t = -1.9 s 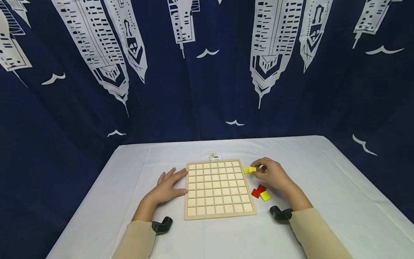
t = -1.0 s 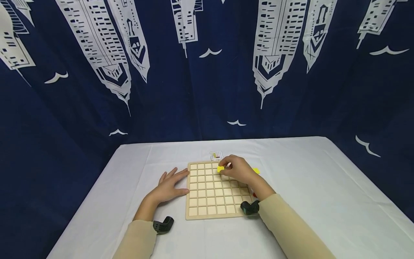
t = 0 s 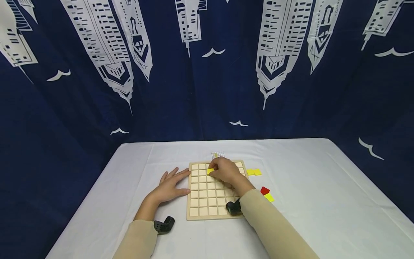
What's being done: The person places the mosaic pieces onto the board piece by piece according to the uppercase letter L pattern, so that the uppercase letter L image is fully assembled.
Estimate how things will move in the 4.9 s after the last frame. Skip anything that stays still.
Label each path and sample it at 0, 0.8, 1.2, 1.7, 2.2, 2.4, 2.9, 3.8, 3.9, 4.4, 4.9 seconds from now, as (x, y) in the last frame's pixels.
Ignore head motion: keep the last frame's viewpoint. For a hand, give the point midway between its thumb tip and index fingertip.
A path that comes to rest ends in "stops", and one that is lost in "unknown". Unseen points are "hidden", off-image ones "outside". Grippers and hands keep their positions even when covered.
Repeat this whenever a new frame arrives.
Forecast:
yellow square tile: (257, 172) (257, 172) (257, 172) (257, 172) (257, 172) (257, 172) (257, 172) (258, 172) (258, 171) (252, 167) (241, 168)
right hand: (214, 172) (214, 171) (223, 166) (243, 163) (258, 164) (261, 166) (262, 171) (262, 172) (262, 172) (257, 168) (245, 169)

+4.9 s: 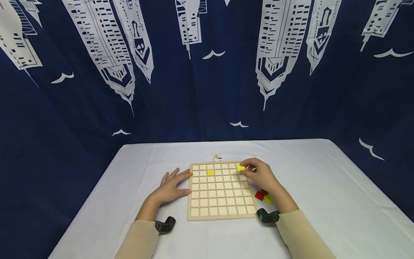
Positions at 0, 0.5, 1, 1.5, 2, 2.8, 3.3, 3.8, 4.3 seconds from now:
yellow square tile: (241, 168) (226, 170) (215, 173) (212, 177) stops
right hand: (245, 169) (230, 171) (219, 174) (215, 178) (214, 179) (217, 176) (230, 170) (246, 168) (255, 170)

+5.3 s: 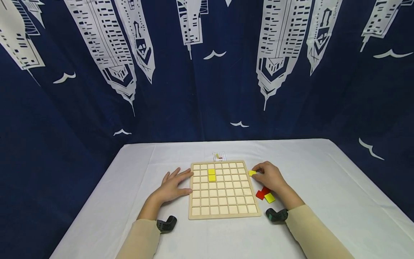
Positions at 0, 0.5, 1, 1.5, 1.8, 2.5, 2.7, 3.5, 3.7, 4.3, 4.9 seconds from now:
yellow square tile: (252, 173) (252, 172) (240, 170) (228, 175) (220, 178) (213, 184) stops
right hand: (257, 174) (256, 173) (245, 171) (232, 176) (224, 179) (217, 186) (217, 186) (217, 185) (218, 184) (231, 178) (252, 180)

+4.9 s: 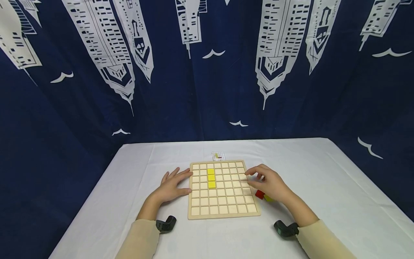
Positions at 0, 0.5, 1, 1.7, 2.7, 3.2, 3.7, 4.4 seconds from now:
yellow square tile: (268, 199) (268, 199) (268, 199) (269, 197) (268, 196) (267, 194) (260, 186) (236, 184)
right hand: (251, 179) (265, 184) (272, 194) (273, 198) (271, 197) (270, 195) (264, 188) (239, 185)

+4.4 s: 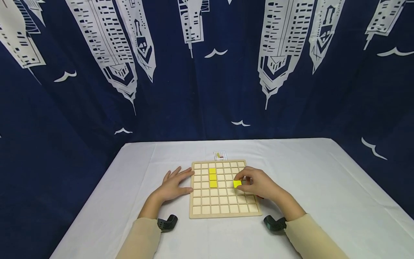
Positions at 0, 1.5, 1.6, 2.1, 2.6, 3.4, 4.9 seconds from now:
yellow square tile: (237, 184) (214, 191) stops
right hand: (240, 185) (217, 192) (217, 192) (221, 188) (233, 184) (257, 176) (269, 189)

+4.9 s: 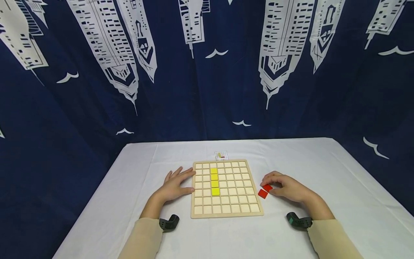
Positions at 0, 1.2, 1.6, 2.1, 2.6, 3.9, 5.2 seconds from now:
red square tile: (267, 188) (257, 183) (248, 183) (236, 186) (225, 190) stops
right hand: (270, 188) (259, 184) (251, 185) (238, 188) (226, 191) (233, 189) (265, 189)

